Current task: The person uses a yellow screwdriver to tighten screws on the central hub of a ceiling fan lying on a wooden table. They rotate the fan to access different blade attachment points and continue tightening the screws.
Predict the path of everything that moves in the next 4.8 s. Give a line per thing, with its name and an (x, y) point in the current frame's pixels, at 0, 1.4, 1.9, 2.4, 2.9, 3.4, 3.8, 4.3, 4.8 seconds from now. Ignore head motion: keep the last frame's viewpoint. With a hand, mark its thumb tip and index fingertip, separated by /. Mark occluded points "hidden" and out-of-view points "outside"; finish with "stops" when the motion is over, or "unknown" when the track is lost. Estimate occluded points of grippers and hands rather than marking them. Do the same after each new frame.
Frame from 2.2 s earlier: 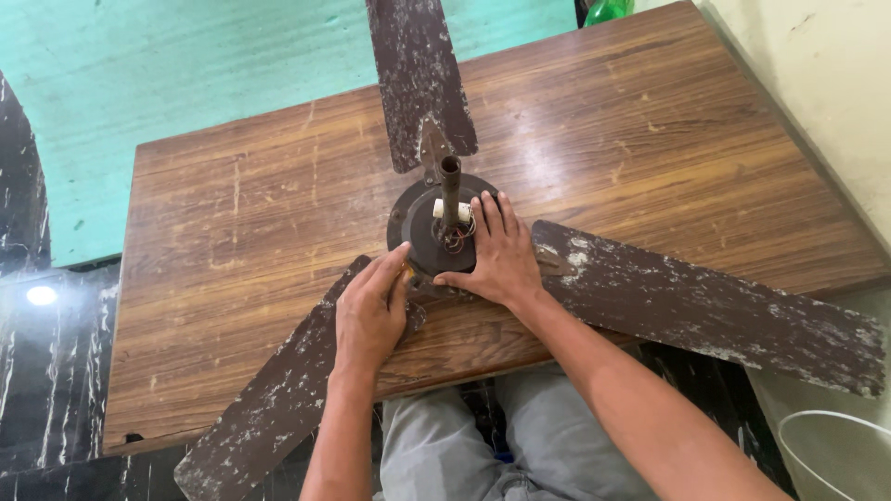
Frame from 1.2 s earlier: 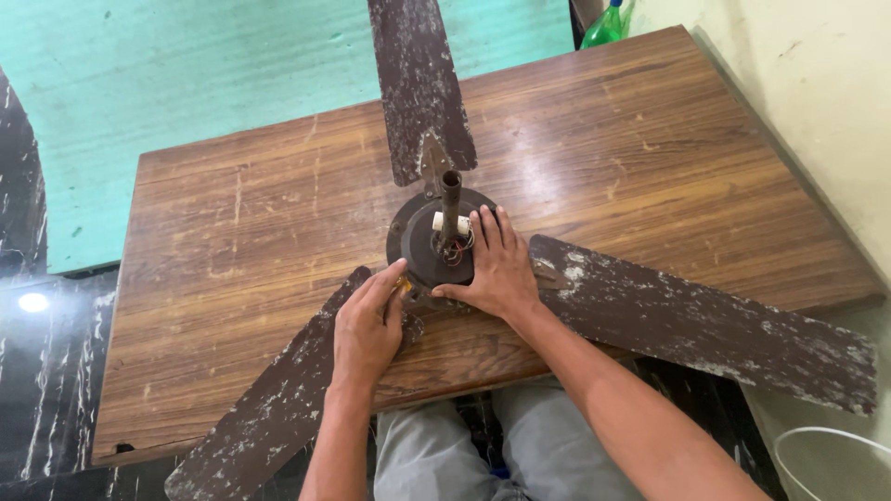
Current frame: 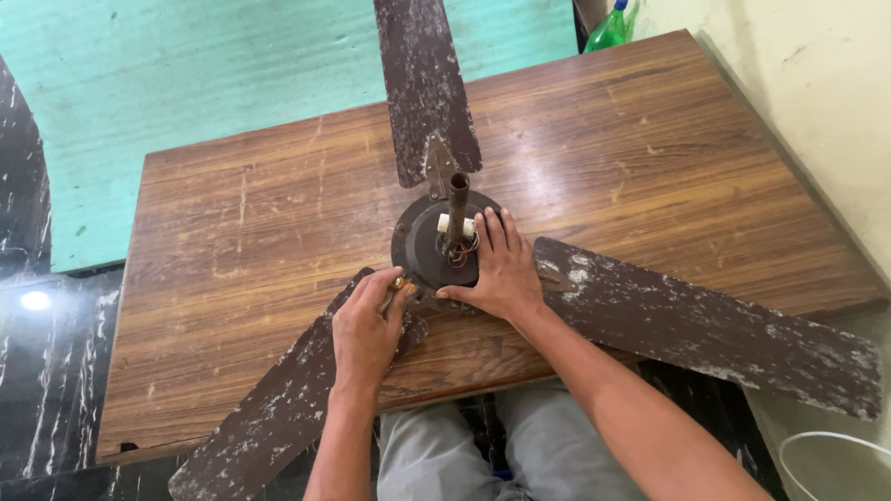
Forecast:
yellow screwdriver: (401, 284) (394, 271) (394, 268) (397, 268) (391, 264) (400, 268) (393, 266) (392, 266) (401, 270)
left hand: (406, 287)/(397, 265) (382, 274)/(385, 247) (395, 274)/(392, 249) (391, 267)/(391, 236) (397, 268)/(389, 251) (395, 267)/(395, 235) (401, 268)/(393, 246) (406, 265)/(392, 240) (403, 269)/(400, 246)

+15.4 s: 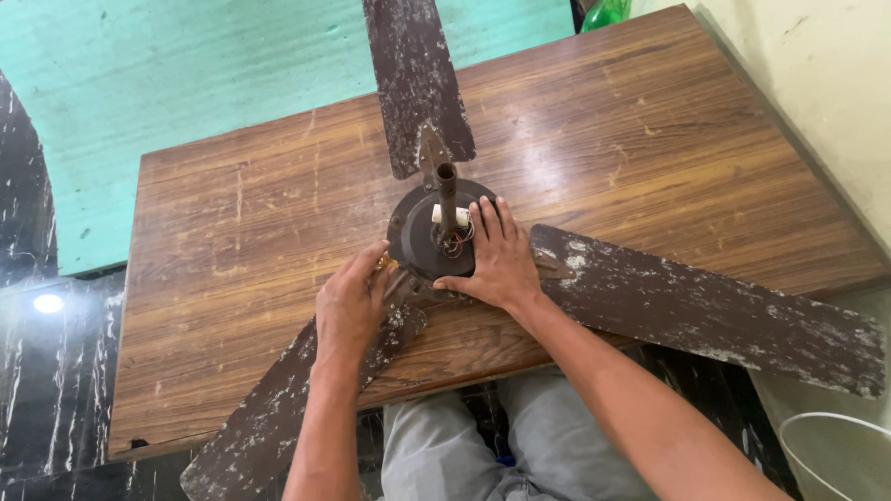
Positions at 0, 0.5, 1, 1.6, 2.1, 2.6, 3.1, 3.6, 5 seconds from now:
left hand: (390, 267)/(384, 239) (401, 260)/(390, 247) (394, 258)/(387, 231) (390, 259)/(389, 233) (399, 259)/(391, 235) (393, 264)/(388, 246) (402, 264)/(385, 255) (403, 260)/(389, 239) (408, 261)/(385, 263)

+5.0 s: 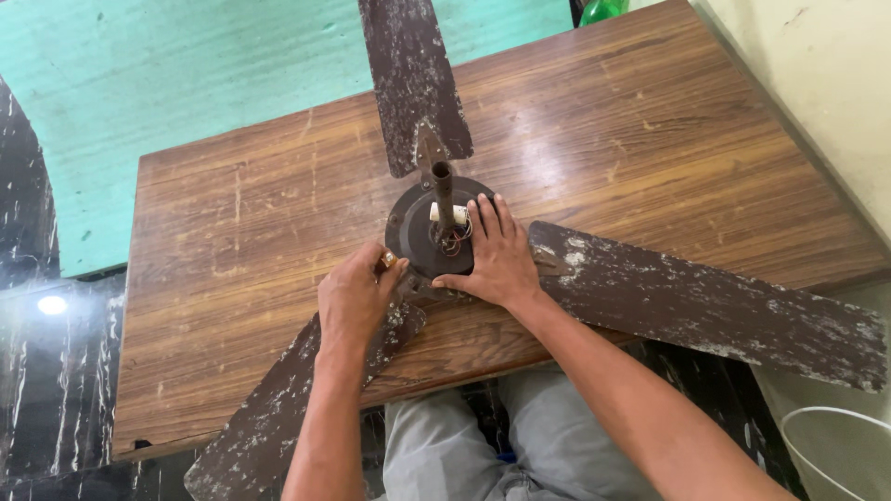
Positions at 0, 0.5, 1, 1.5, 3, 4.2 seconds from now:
yellow screwdriver: (388, 259) (372, 263) hidden hidden (404, 364) (457, 370)
left hand: (405, 261)/(382, 263) (393, 255)/(368, 281) (396, 275)/(388, 258) (400, 266)/(390, 262) (427, 343)/(424, 339) (464, 335)/(471, 334)
right hand: (434, 288)/(478, 202) (434, 289)/(477, 201) (435, 288)/(478, 201) (435, 289)/(479, 202) (438, 278)/(487, 207) (475, 346)/(469, 333)

